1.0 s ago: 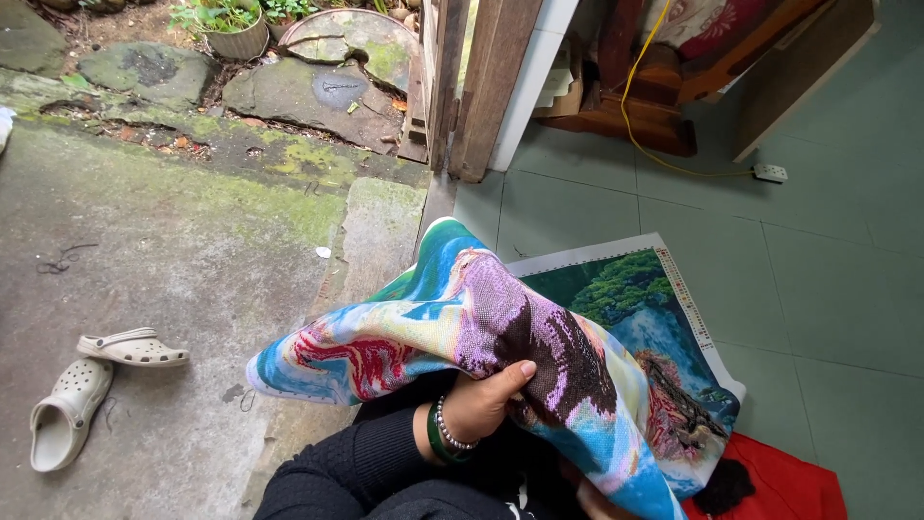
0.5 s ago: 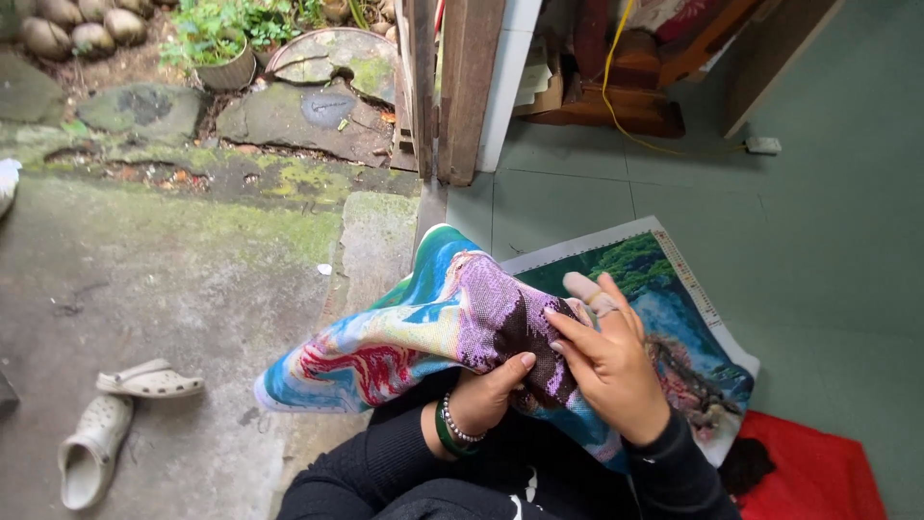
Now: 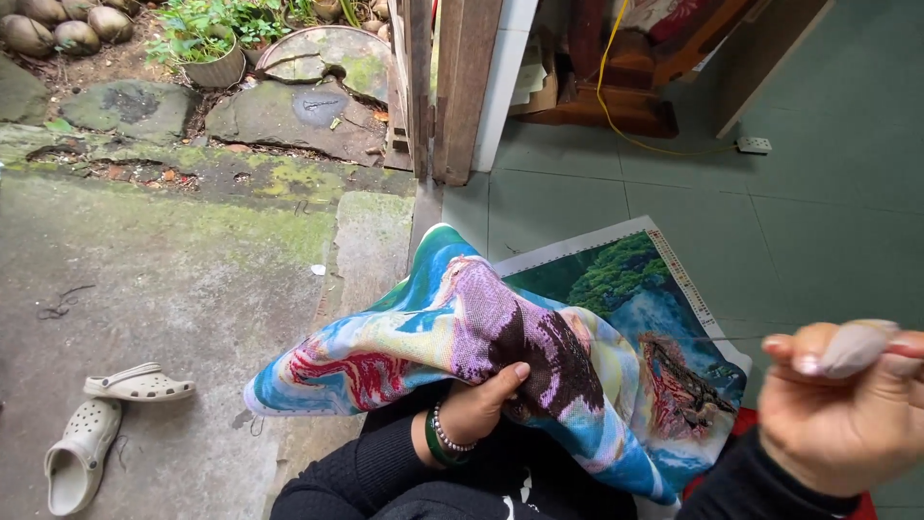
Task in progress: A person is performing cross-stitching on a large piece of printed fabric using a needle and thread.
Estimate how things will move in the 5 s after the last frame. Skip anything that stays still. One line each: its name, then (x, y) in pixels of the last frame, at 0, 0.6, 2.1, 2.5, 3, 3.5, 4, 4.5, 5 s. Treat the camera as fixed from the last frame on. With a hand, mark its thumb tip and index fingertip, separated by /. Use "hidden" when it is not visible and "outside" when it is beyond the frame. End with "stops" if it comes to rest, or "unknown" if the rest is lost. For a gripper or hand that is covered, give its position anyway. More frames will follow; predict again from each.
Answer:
left hand: (525, 365)/(527, 337) (523, 365)/(529, 337) (533, 366)/(531, 329) (536, 365)/(534, 325) (532, 363)/(530, 322) (531, 364)/(530, 324) (535, 361)/(541, 324) (531, 363)/(534, 327) (531, 361)/(536, 334)
right hand: (879, 353)/(850, 357) (569, 377)/(558, 356) (558, 374)/(559, 371) (558, 378)/(554, 377) (555, 374)/(550, 372) (552, 369)/(548, 372) (550, 372)/(547, 372) (550, 370)/(547, 373) (545, 361)/(549, 363)

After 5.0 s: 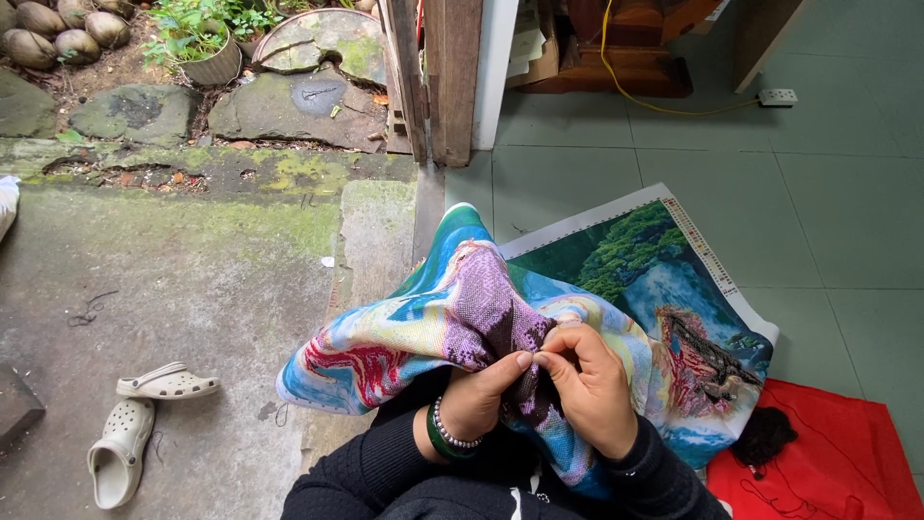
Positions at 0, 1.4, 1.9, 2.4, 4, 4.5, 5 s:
sewing needle with dark thread: (533, 355) hidden (568, 355) (561, 352) hidden hidden hidden
left hand: (528, 352)/(535, 322) (540, 354)/(542, 328) (540, 357)/(548, 329) (538, 359)/(548, 329) (527, 359)/(528, 321) (538, 362)/(555, 332) (528, 360)/(545, 333)

